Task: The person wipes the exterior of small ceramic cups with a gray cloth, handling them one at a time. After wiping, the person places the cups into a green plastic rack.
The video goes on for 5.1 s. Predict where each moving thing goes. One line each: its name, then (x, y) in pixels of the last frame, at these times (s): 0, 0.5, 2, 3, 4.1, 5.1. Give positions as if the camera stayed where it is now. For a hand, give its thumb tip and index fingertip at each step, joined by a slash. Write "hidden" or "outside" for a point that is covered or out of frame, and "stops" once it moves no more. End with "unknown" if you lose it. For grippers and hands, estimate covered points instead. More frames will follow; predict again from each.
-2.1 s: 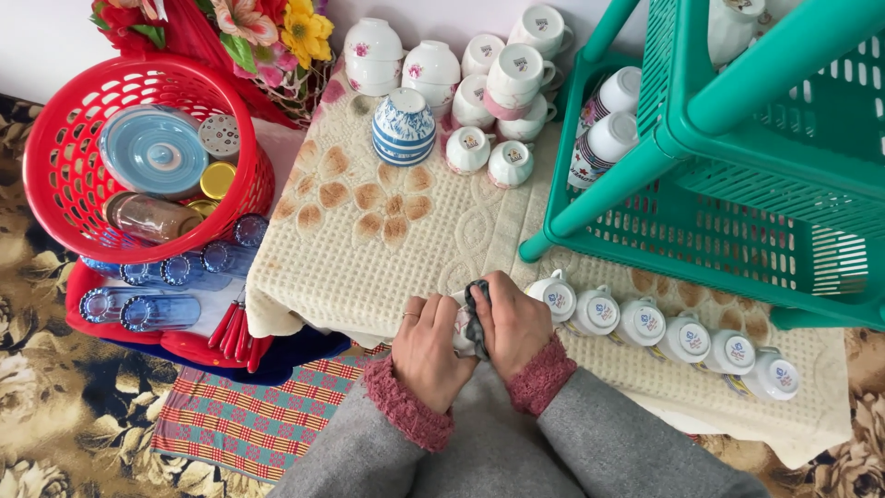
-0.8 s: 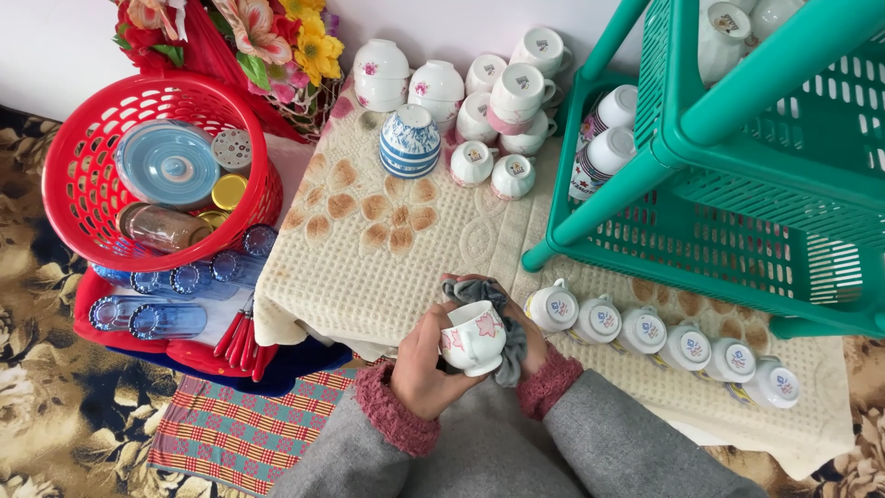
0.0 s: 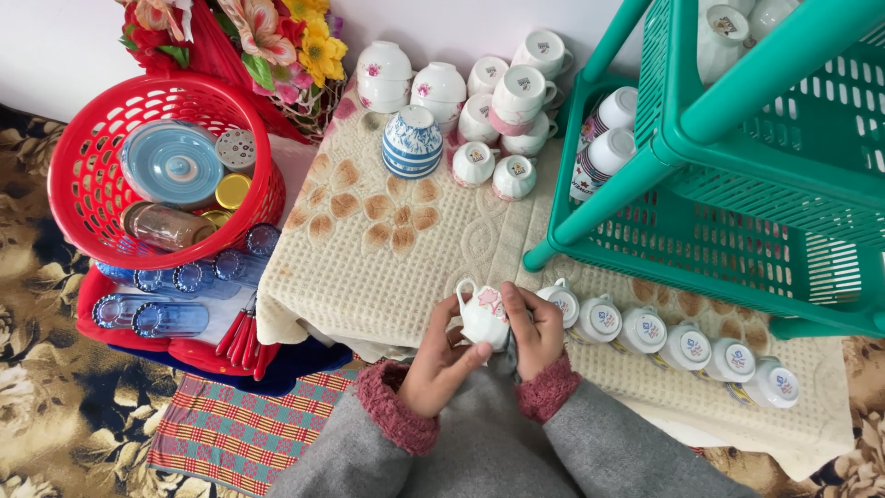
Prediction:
gray cloth: (507, 353) (482, 351) (459, 337) (440, 364) (452, 302) (447, 291)
small white cup with pink pattern: (484, 317) (460, 328) (429, 332) (434, 326) (428, 319) (420, 303)
left hand: (483, 347)/(472, 294) (439, 312)/(465, 307) (410, 301)/(449, 335) (396, 308)/(440, 308) (400, 293)/(439, 307) (394, 276)/(430, 294)
right hand: (507, 287)/(514, 326) (468, 320)/(485, 341) (431, 374)/(447, 342) (443, 371)/(432, 342) (438, 364)/(429, 322) (412, 349)/(412, 302)

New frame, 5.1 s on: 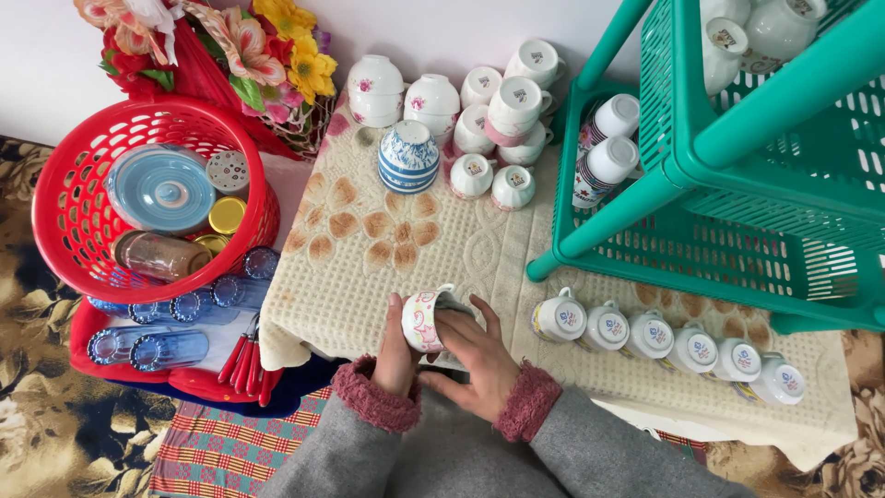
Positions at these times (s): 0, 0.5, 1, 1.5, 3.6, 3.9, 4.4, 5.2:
gray cloth: (454, 310) (444, 347) (454, 321) (492, 323) outside (850, 80) (809, 76) (774, 76)
small white cup with pink pattern: (426, 321) (418, 326) (410, 319) (442, 332) outside (805, 100) (780, 101) (753, 80)
left hand: (397, 295)/(435, 310) (389, 296)/(427, 303) (383, 309)/(411, 301) (453, 375)/(434, 303) (779, 217)/(800, 148) (765, 207)/(802, 148) (750, 204)/(795, 149) (753, 205)/(796, 156)
right hand: (422, 371)/(419, 323) (404, 364)/(409, 326) (426, 338)/(435, 306) (452, 337)/(443, 318) (844, 100)/outside (765, 125)/(823, 80) (750, 127)/(825, 38) (746, 118)/(762, 45)

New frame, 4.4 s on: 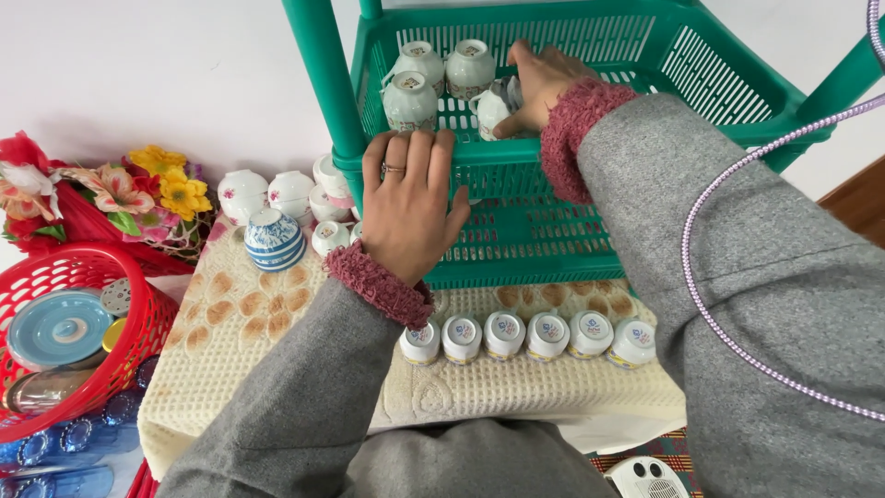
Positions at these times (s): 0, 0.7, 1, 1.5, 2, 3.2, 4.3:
gray cloth: (513, 93) (492, 100) (494, 98) (556, 65) (341, 362) (351, 300) (301, 342)
small white cup with pink pattern: (492, 113) (467, 106) stops
small white cup with pink pattern: (362, 239) (362, 239) (362, 239) (362, 239) (362, 239) (339, 294) (293, 350)
left hand: (465, 186)/(447, 136) (463, 186)/(447, 139) (464, 188)/(450, 139) (429, 248)/(442, 189) (353, 370)/(345, 322) (317, 344)/(303, 321) (310, 378)/(323, 339)
right hand: (492, 138)/(513, 66) (486, 133)/(479, 83) (486, 132)/(472, 76) (554, 62)/(564, 32) (351, 362)/(326, 338) (343, 319)/(349, 273) (305, 337)/(310, 331)

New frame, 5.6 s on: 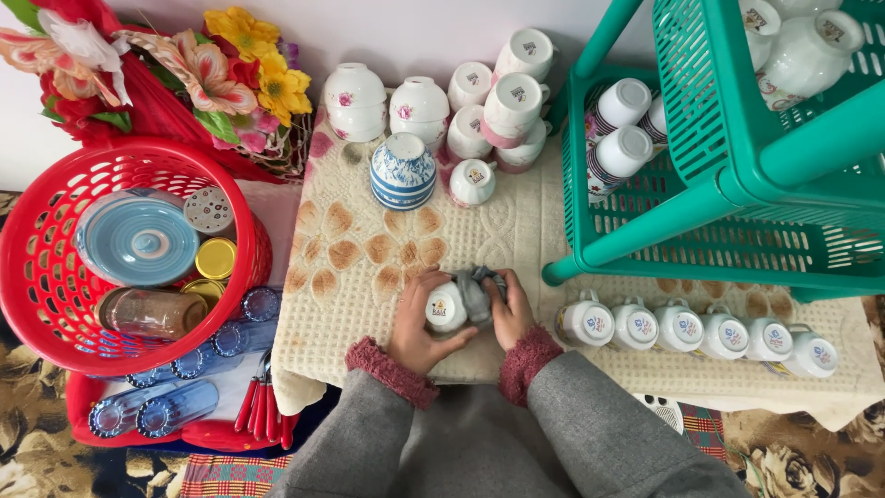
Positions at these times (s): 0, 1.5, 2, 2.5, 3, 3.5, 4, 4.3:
gray cloth: (478, 293) (456, 303) (456, 306) (481, 308) (451, 302) (506, 314) (484, 278) (477, 281)
small white cup with pink pattern: (445, 307) (442, 302) (446, 302) (442, 305) (432, 301) (487, 309) (459, 298) (433, 298)
left hand: (474, 323)/(451, 280) (469, 332)/(450, 278) (468, 329)/(452, 277) (462, 330)/(441, 279) (449, 296)/(440, 271) (475, 328)/(490, 288) (465, 319)/(459, 275) (455, 305)/(450, 267)
right hand: (490, 279)/(487, 280) (473, 327)/(447, 299) (469, 330)/(447, 298) (495, 312)/(489, 291) (453, 297)/(466, 277) (513, 303)/(507, 279) (473, 320)/(467, 282) (449, 328)/(429, 294)

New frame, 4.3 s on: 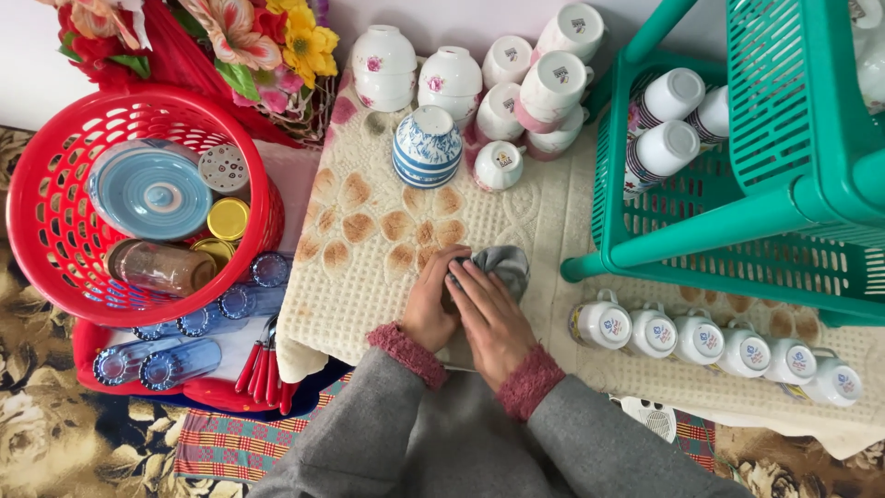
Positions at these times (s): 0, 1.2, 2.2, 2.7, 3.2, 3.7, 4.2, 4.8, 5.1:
gray cloth: (498, 270) (485, 262) (465, 253) (481, 250) (491, 265) (454, 228) (490, 281) (456, 239) (470, 246)
small white cup with pink pattern: (454, 284) (461, 283) (460, 271) (465, 272) (466, 261) (464, 256) (470, 263) (458, 258) (457, 269)
left hand: (471, 292)/(470, 252) (485, 298)/(462, 243) (477, 283)/(466, 242) (480, 291)/(463, 247) (476, 275)/(465, 239) (492, 293)/(463, 237) (476, 281)/(462, 242) (475, 294)/(451, 249) (476, 287)/(449, 240)
right hand: (463, 315)/(447, 278) (473, 275)/(459, 262) (449, 284)/(463, 235) (444, 317)/(473, 251) (444, 341)/(456, 279) (439, 269)/(457, 227) (446, 366)/(463, 296) (439, 267)/(452, 231) (432, 311)/(459, 241)

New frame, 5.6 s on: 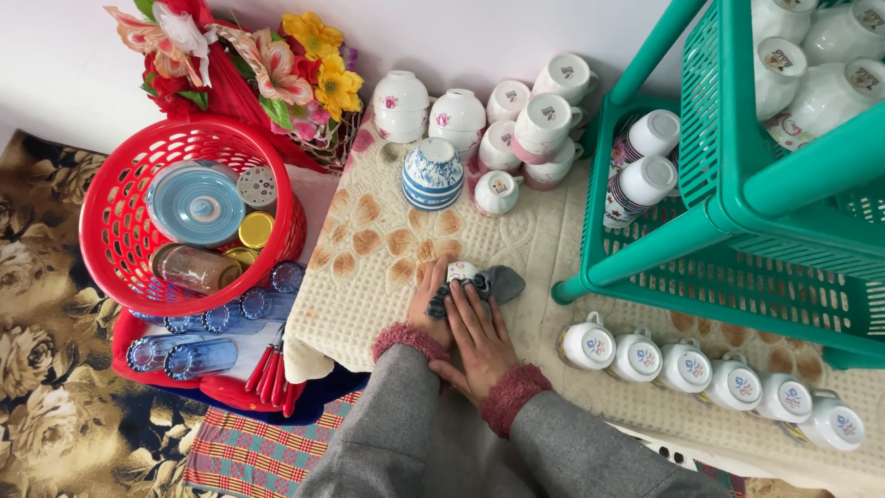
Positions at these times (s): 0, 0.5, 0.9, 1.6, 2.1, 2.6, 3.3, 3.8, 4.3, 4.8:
gray cloth: (476, 288) (455, 255) (474, 255) (472, 256) (493, 283) (469, 269) (488, 306) (485, 303) (505, 301) (495, 299)
small white cup with pink pattern: (460, 278) (459, 280) (465, 282) (457, 284) (461, 285) (451, 292) (463, 279) (457, 279) (458, 288) (475, 301)
left hand: (465, 291)/(453, 258) (468, 299)/(457, 256) (476, 306)/(461, 260) (471, 305)/(454, 258) (481, 312)/(455, 256) (467, 308)/(445, 257) (460, 303)/(445, 249) (454, 313)/(437, 248) (475, 309)/(447, 265) (480, 321)/(474, 275)
right hand: (428, 363)/(447, 299) (433, 294)/(458, 249) (448, 298)/(480, 256) (457, 306)/(472, 265) (490, 299)/(490, 267) (455, 327)/(450, 287) (494, 343)/(481, 312) (487, 335)/(478, 305) (499, 307)/(518, 292) (475, 361)/(471, 299)

